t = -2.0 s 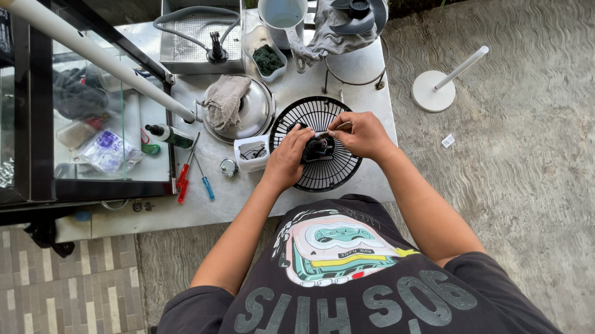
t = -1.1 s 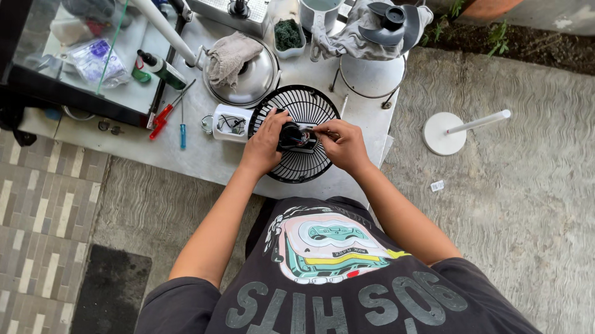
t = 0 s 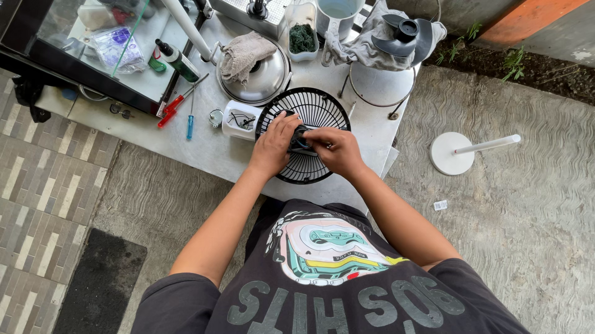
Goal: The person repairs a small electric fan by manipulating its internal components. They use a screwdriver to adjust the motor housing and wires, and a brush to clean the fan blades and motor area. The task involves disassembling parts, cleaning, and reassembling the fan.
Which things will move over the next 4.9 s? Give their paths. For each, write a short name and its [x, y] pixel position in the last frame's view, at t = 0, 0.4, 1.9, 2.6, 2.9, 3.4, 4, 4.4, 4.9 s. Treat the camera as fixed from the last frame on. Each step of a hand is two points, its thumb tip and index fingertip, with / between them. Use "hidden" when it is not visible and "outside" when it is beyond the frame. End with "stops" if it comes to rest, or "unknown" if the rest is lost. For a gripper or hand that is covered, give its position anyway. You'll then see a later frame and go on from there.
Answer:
small paintbrush: [316, 140] [312, 147] [337, 139] [322, 142] [321, 142] [331, 142] [333, 139] [325, 140] [327, 141]
left hand: [282, 148]/[298, 121] [284, 149]/[297, 122] [293, 147]/[293, 113] [290, 154]/[289, 116] [292, 151]/[289, 115] [294, 152]/[292, 131] [301, 157]/[292, 118] [300, 154]/[293, 116] [299, 152]/[294, 120]
right hand: [310, 143]/[305, 137] [309, 148]/[304, 142] [338, 139]/[338, 132] [322, 144]/[321, 137] [324, 147]/[320, 141] [333, 144]/[332, 140] [335, 144]/[334, 138] [328, 145]/[327, 139] [330, 145]/[327, 141]

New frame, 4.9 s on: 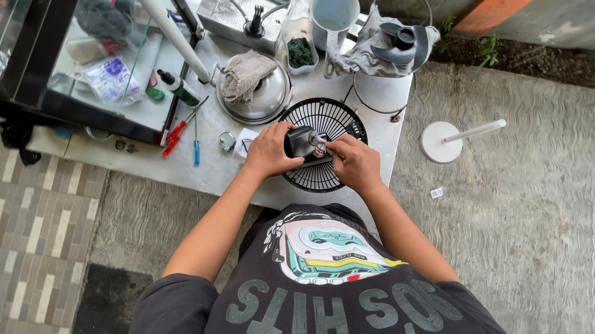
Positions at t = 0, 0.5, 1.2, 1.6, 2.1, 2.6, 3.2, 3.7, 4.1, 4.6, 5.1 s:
small paintbrush: [327, 145] [325, 150] [340, 149] [322, 154] [331, 146] [313, 155] [320, 150] [314, 149] [306, 149] [310, 163] [331, 155]
left hand: [300, 158]/[292, 127] [297, 156]/[294, 125] [289, 159]/[295, 127] [289, 158]/[295, 128] [292, 159]/[294, 127] [295, 161]/[293, 127] [298, 177]/[294, 127] [298, 178]/[294, 127] [296, 178]/[293, 127] stops
right hand: [330, 149]/[327, 145] [329, 155]/[324, 149] [336, 151]/[335, 144] [320, 158]/[316, 151] [326, 145]/[326, 142] [310, 156]/[310, 151] [314, 152]/[313, 148] [311, 152]/[310, 146] [304, 155]/[302, 147] [311, 169]/[308, 163] [330, 154]/[328, 152]

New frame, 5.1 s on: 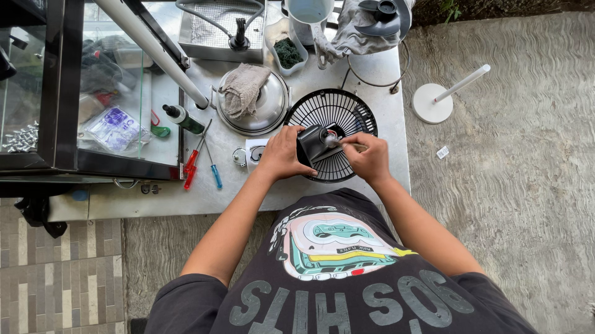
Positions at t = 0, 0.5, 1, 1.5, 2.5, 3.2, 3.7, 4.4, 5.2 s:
small paintbrush: [346, 144] [342, 147] [337, 147] [331, 153] [329, 154] [337, 138] [335, 147] [355, 139] [335, 142]
left hand: [313, 175]/[301, 128] [314, 172]/[302, 127] [315, 164]/[295, 120] [314, 162]/[293, 122] [313, 152]/[293, 123] [313, 148]/[294, 123] [315, 148]/[293, 125] [312, 139]/[293, 127] [307, 127]/[292, 131]
right hand: [344, 143]/[342, 141] [342, 148]/[342, 145] [335, 148]/[335, 145] [332, 155]/[330, 152] [332, 151]/[331, 152] [341, 138]/[340, 137] [340, 149]/[340, 146] [354, 139]/[354, 137] [334, 145]/[335, 142]

